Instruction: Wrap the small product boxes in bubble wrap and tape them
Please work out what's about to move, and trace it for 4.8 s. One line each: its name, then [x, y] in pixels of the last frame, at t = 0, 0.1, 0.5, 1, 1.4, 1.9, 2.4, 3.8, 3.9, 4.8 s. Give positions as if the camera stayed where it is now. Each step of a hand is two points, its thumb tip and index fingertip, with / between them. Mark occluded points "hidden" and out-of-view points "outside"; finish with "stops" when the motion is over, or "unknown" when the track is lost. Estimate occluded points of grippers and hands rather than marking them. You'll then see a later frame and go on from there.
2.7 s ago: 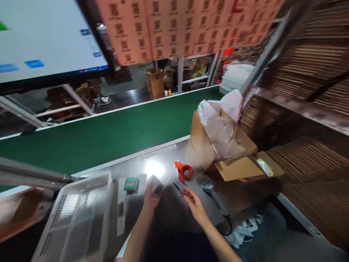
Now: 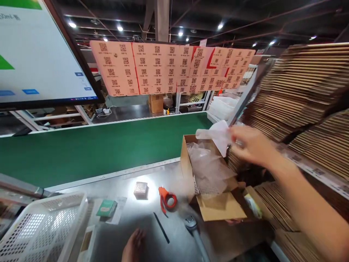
wide bubble wrap sheet: [213, 135] [211, 150] [224, 134] [228, 135] [208, 145] [209, 181] [214, 194] [214, 185] [212, 188] [216, 180]
right hand: [232, 144]/[230, 143] [227, 162]/[225, 161] [252, 137]/[253, 132] [257, 156]/[264, 141] [221, 156]/[223, 147] [218, 174]/[212, 169] [208, 163]/[200, 163] [218, 193]/[207, 186] [220, 197]/[209, 187] [213, 159]/[213, 147]

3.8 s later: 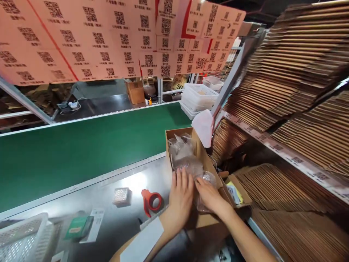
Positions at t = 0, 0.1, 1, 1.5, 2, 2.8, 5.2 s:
wide bubble wrap sheet: [199, 182] [198, 185] [201, 179] [198, 183] [201, 169] [204, 184] [191, 178]
narrow bubble wrap strip: [159, 225] [159, 225] [159, 225] [159, 225] [159, 225] [159, 225] [192, 244]
left hand: [190, 191]/[191, 179] [186, 190]/[186, 179] [185, 192]/[185, 183] [191, 196]/[195, 186] [194, 201]/[194, 193] [194, 197]/[194, 192] outside/[163, 261]
right hand: [203, 191]/[192, 183] [205, 196]/[194, 185] [197, 157]/[196, 143] [184, 146]/[181, 145] [195, 123]/[196, 123] [219, 144]/[214, 144] unknown

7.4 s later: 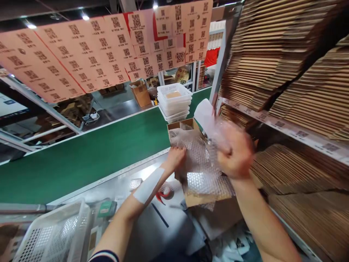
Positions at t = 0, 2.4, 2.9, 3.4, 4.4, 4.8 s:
wide bubble wrap sheet: [199, 164] [173, 178] stops
narrow bubble wrap strip: [218, 135] [110, 252] outside [106, 251] [129, 225] [132, 221]
right hand: [201, 151]/[205, 132] [129, 209]/[120, 207] [106, 255]/[110, 249] [96, 192]/[93, 191] [135, 216]/[134, 206] [162, 217]/[164, 214]

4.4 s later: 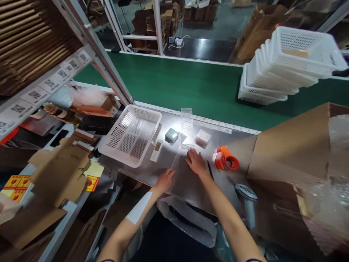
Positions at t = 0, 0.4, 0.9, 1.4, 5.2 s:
black utility knife: [210, 171] [208, 171] [182, 173] [181, 173] [217, 178]
narrow bubble wrap strip: [182, 160] [185, 160] [184, 157] [184, 156] [173, 171]
left hand: [169, 180]/[175, 175] [175, 171]/[177, 163] [173, 172]/[177, 162] [173, 173]/[177, 162] [165, 194]/[170, 184]
right hand: [189, 159]/[189, 151] [209, 178]/[211, 178] [187, 179]/[184, 174] [190, 181]/[184, 174] [186, 137]/[176, 133]

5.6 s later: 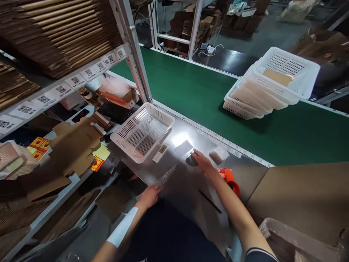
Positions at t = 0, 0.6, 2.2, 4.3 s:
small green product box: [188, 149] [191, 157] [186, 162] [186, 165]
narrow bubble wrap strip: [173, 175] [182, 168] [180, 167] [163, 183]
left hand: [155, 195]/[164, 190] [181, 173]/[184, 168] [180, 167]/[180, 165] [150, 188]/[146, 187]

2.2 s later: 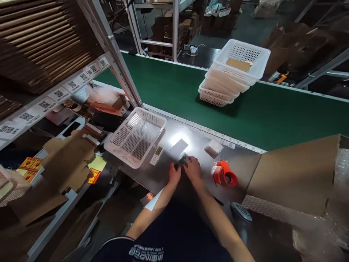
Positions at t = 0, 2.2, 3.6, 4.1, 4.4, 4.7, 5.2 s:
small green product box: [183, 160] [183, 163] [172, 171] [165, 177] [164, 178] [164, 177] [168, 179]
narrow bubble wrap strip: [178, 166] [164, 184] [159, 187] [157, 190] [159, 185] [162, 179] [168, 179]
left hand: [179, 166]/[178, 164] [151, 191]/[147, 191] [154, 193]/[153, 195] unknown
right hand: [185, 165]/[185, 158] [183, 168]/[183, 161] [175, 177]/[174, 170] [164, 185]/[170, 169] [163, 188]/[168, 172] [160, 184]/[170, 170] [176, 184]/[176, 178]

